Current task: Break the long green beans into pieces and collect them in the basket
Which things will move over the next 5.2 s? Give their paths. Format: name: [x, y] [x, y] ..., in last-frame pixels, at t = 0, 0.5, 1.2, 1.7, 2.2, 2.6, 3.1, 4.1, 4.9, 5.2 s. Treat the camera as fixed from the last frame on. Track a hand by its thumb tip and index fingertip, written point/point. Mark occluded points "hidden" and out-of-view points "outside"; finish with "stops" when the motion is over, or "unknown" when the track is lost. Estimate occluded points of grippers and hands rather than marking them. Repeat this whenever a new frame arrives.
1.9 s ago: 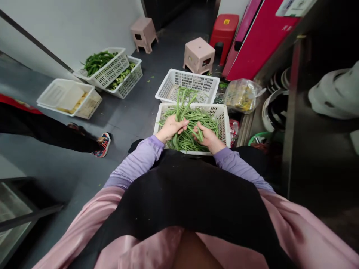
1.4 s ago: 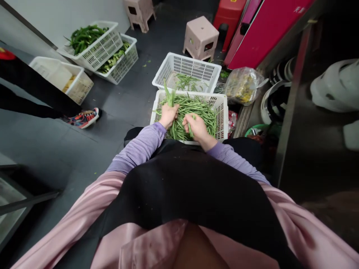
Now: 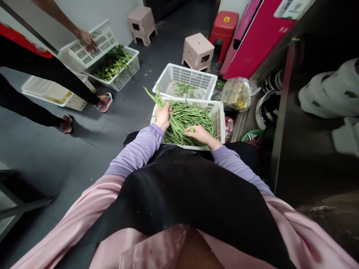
bunch of long green beans: [163, 107] [163, 110] [178, 119] [176, 114] [182, 118] [181, 118] [158, 107] [181, 114] [183, 113] [166, 108]
left hand: [171, 97]/[167, 104] [173, 103]/[167, 110] [190, 113]/[182, 116] [188, 114]/[181, 116] [189, 120]/[186, 122] [183, 118]/[183, 120] [165, 94]/[165, 104] [191, 110]/[186, 115] [188, 114]/[185, 115] [181, 105]/[178, 109]
right hand: [185, 134]/[188, 132] [186, 131]/[192, 136] [185, 122]/[188, 129] [189, 120]/[192, 130] [196, 115]/[198, 122] [179, 119]/[183, 127] unknown

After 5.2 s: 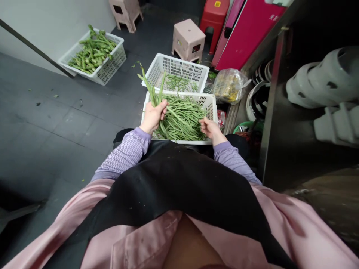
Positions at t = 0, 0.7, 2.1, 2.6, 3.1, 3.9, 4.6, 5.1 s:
bunch of long green beans: [155, 103] [161, 107] [163, 109] [156, 114] [159, 115] [165, 116] [170, 112] [165, 107]
left hand: [171, 99]/[168, 103] [172, 101]/[167, 109] [174, 107]/[170, 111] [160, 107]/[159, 114] unknown
right hand: [200, 116]/[200, 121] [192, 112]/[197, 120] [179, 112]/[183, 121] [167, 139]/[172, 137] [173, 134]/[175, 133] [185, 84]/[190, 92] [176, 100]/[180, 104] [175, 115]/[179, 123]

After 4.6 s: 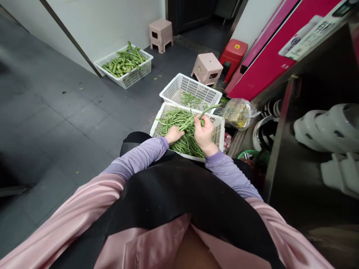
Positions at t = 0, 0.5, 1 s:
bunch of long green beans: [184, 126] [180, 120] [191, 125]
left hand: [185, 133]/[184, 134] [188, 112]/[187, 119] [199, 130]/[193, 132]
right hand: [193, 117]/[195, 121] [188, 129]/[190, 137] [196, 127]/[195, 132]

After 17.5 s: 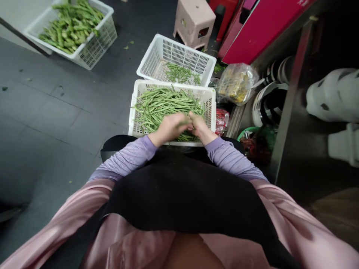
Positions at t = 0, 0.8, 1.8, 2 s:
bunch of long green beans: [184, 124] [191, 134] [163, 109] [161, 108]
left hand: [190, 121]/[181, 120] [196, 126]/[189, 127] [163, 87]/[168, 99] [157, 89]/[165, 97]
right hand: [187, 107]/[190, 116] [186, 104]/[189, 116] [170, 123]/[175, 128] [172, 121]/[176, 128]

